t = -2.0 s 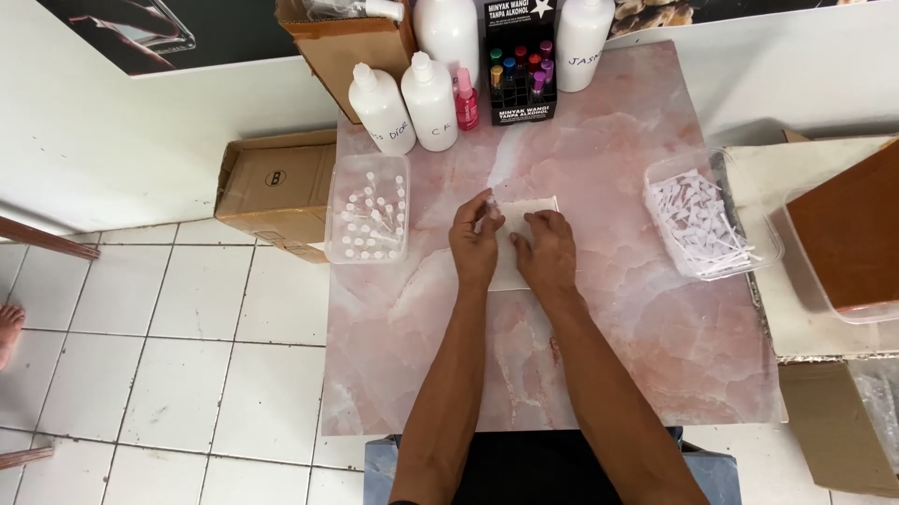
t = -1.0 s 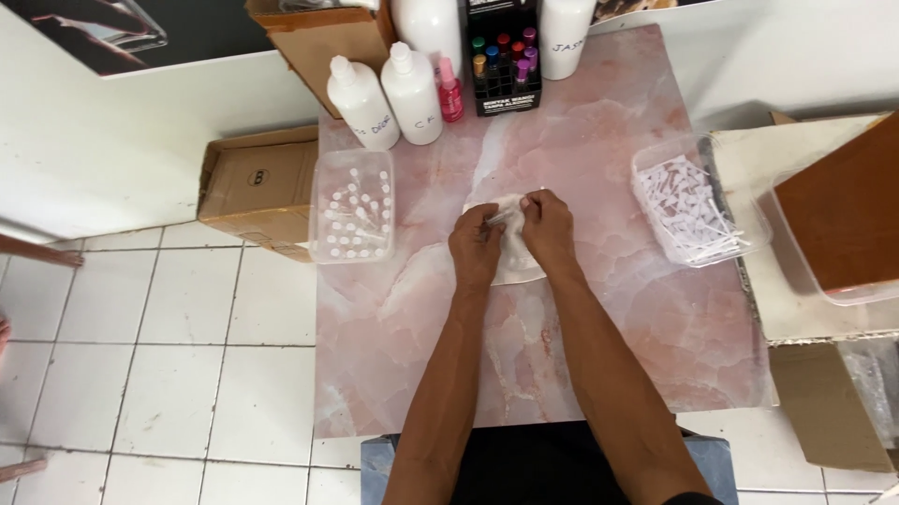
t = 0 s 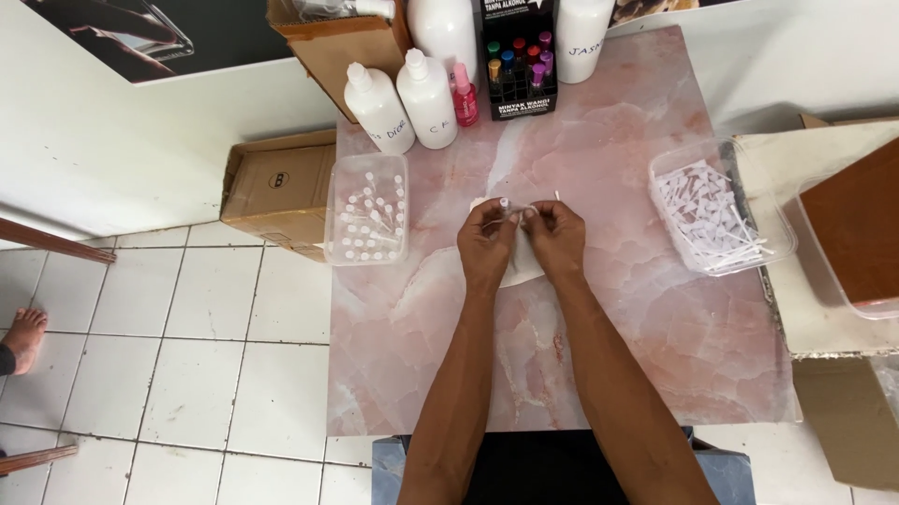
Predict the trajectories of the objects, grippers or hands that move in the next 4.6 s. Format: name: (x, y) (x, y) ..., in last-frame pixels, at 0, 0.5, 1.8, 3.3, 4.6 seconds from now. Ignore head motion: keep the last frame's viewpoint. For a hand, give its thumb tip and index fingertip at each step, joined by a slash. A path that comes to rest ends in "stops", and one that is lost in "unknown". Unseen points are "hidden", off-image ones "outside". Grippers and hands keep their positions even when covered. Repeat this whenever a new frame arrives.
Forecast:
small clear glass vial: (508, 210) (503, 215) (502, 220) (500, 222) (488, 223)
left hand: (517, 217)/(505, 199) (506, 221)/(496, 202) (496, 224)/(497, 209) (504, 222)/(503, 211) (483, 224)/(483, 208)
right hand: (528, 209)/(528, 207) (516, 225)/(511, 218) (538, 210)/(520, 215) (513, 232)/(508, 219) (528, 218)/(528, 224)

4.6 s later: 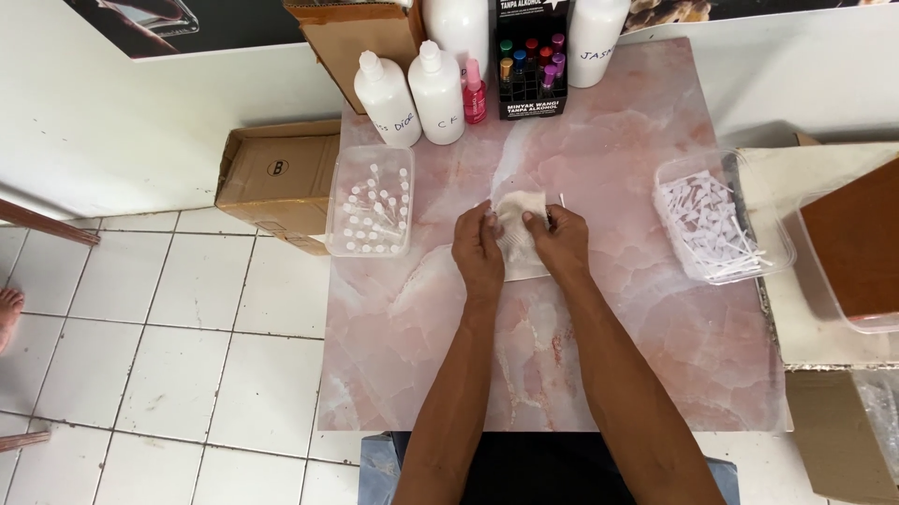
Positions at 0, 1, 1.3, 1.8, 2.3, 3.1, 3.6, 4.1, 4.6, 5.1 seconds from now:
small clear glass vial: (493, 219) (507, 227) (512, 223) (501, 219) stops
left hand: (488, 219)/(489, 203) (503, 238)/(508, 221) (510, 235)/(513, 211) (514, 223)/(501, 211) (504, 219)/(501, 212) (493, 220)/(493, 211) (497, 224)/(501, 215) (506, 223)/(510, 216) (510, 224)/(507, 209) (501, 227)/(503, 210)
right hand: (531, 217)/(530, 223) (518, 227)/(515, 216) (525, 216)/(522, 211) (532, 217)/(532, 212) (515, 237)/(511, 217) (533, 216)/(526, 215) (560, 200)/(534, 209) (521, 234)/(512, 213) (517, 234)/(508, 217) (527, 229)/(514, 231)

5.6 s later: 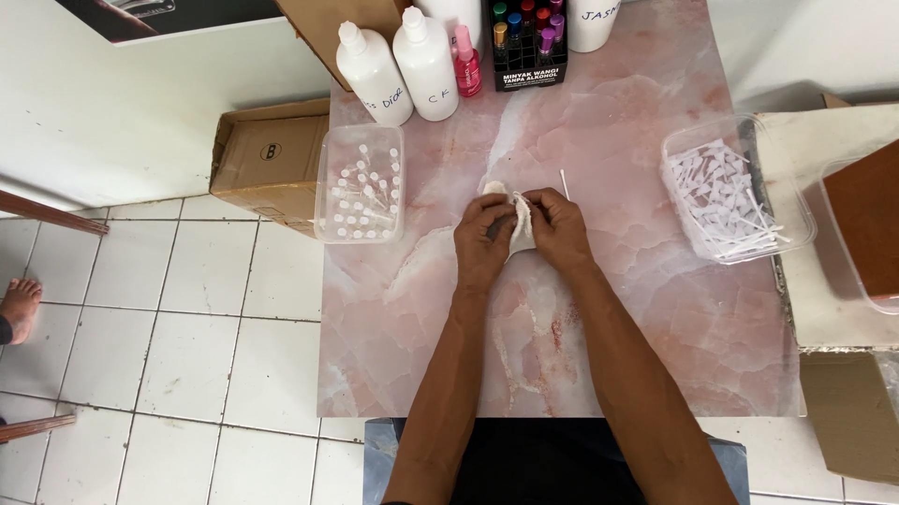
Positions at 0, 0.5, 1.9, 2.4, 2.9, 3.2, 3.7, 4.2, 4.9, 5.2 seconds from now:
small white cloth: (518, 220) (515, 225) (503, 232) (508, 233) (504, 228) (515, 221) (514, 231) (520, 224) (507, 231) (506, 234)
small clear glass vial: (510, 203) (505, 210) (497, 215) (491, 212) (483, 202) (497, 204) (500, 215) (490, 205) (489, 211) (488, 212)
left hand: (516, 218)/(515, 209) (512, 224)/(512, 207) (502, 217)/(498, 205) (499, 209)/(494, 199) (483, 208)/(481, 192) (496, 215)/(495, 187) (511, 226)/(504, 200) (492, 214)/(483, 186) (493, 209)/(493, 196) (500, 216)/(500, 210)
right hand: (527, 205)/(516, 200) (514, 210)/(513, 200) (508, 221)/(503, 201) (515, 212)/(513, 203) (511, 212)/(505, 211) (529, 203)/(518, 199) (522, 212)/(515, 210) (538, 202)/(532, 196) (512, 218)/(507, 206) (512, 224)/(503, 210)

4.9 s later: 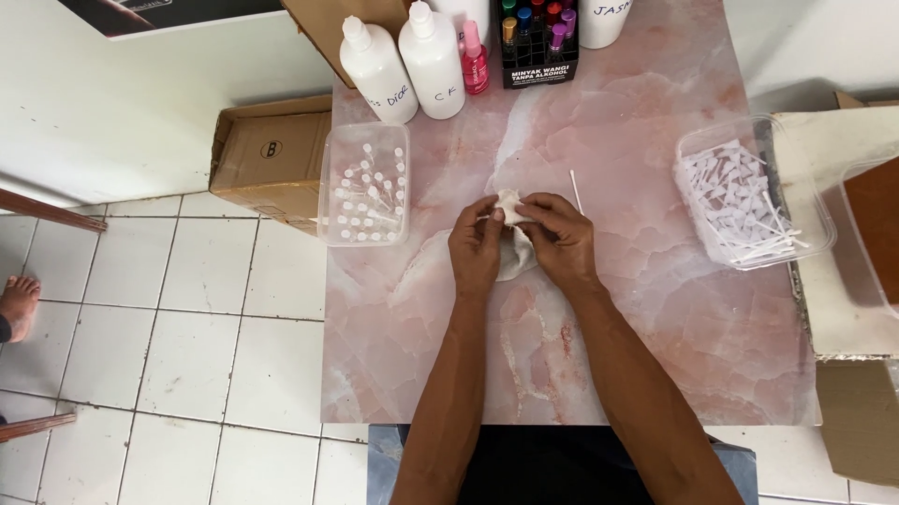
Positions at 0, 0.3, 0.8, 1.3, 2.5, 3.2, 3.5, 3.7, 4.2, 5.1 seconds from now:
small clear glass vial: (494, 215) (494, 216) (492, 217) (492, 216) (475, 221) (322, 160) hidden hidden hidden hidden
left hand: (499, 212)/(499, 200) (506, 219)/(505, 214) (493, 213)/(488, 207) (489, 213)/(487, 201) (478, 217)/(472, 214) (324, 168)/(320, 158) (336, 154)/(342, 142) (344, 168)/(352, 147) (341, 172)/(352, 147) (527, 172)/(531, 155)
right hand: (518, 222)/(514, 210) (518, 228)/(509, 214) (535, 210)/(520, 198) (511, 223)/(508, 208) (484, 225)/(476, 208) (374, 170)/(367, 146) (384, 153)/(369, 138) (391, 159)/(380, 155) (379, 172)/(373, 161) (537, 165)/(524, 151)

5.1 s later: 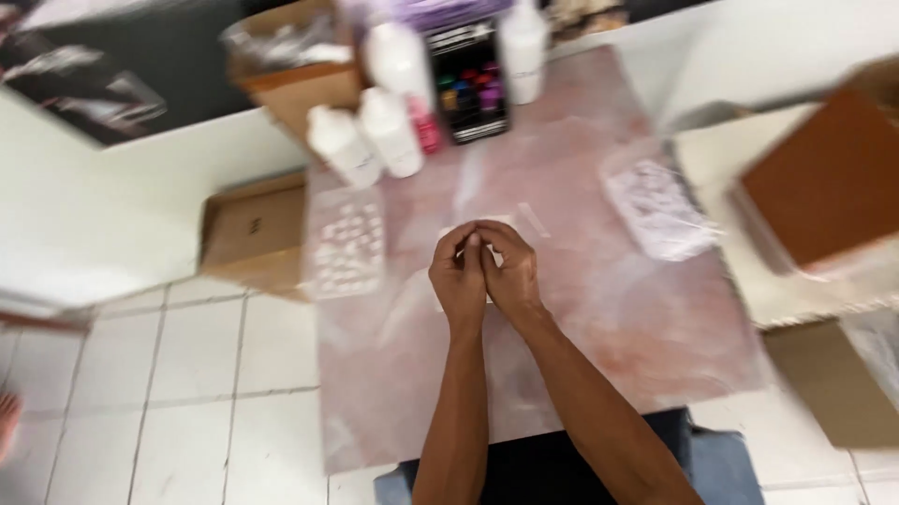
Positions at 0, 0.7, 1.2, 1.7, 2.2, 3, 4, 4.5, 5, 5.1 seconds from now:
small clear glass vial: hidden hidden hidden hidden outside outside (484, 264) stops
left hand: (473, 239)/(474, 226) outside outside outside outside outside (491, 274)/(478, 261) stops
right hand: (481, 233)/(469, 224) outside outside (898, 192)/(898, 217) outside outside (497, 263)/(483, 251) (487, 263)/(473, 256) stops

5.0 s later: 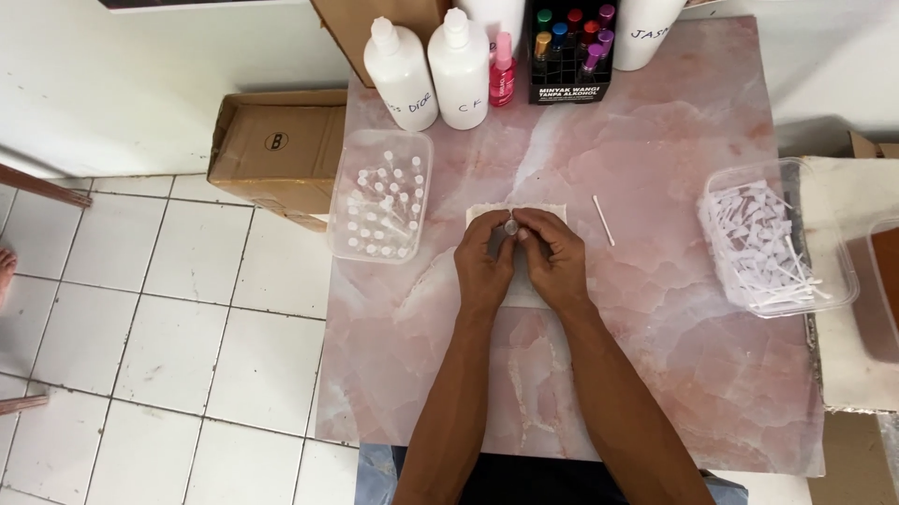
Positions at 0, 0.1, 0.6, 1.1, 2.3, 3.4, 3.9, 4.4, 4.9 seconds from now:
small white cloth: (517, 258) (517, 258) (517, 258) (532, 223) (544, 219) stops
small clear glass vial: (511, 226) (511, 226) (511, 221) (522, 211) hidden (519, 206) (528, 213) stops
left hand: (514, 232)/(511, 216) (513, 233)/(511, 216) (523, 234)/(510, 213) (534, 215)/(520, 196) (540, 216)/(549, 200) (513, 213)/(510, 197) (540, 220)/(526, 194) (536, 206)/(532, 184) (536, 208)/(525, 185)
right hand: (523, 228)/(513, 215) (523, 228)/(513, 215) (552, 225)/(574, 213) (549, 213)/(559, 217) (546, 202)/(548, 195) (575, 205)/(561, 202) (552, 205)/(552, 194) (550, 198)/(548, 189) (543, 206)/(546, 191)

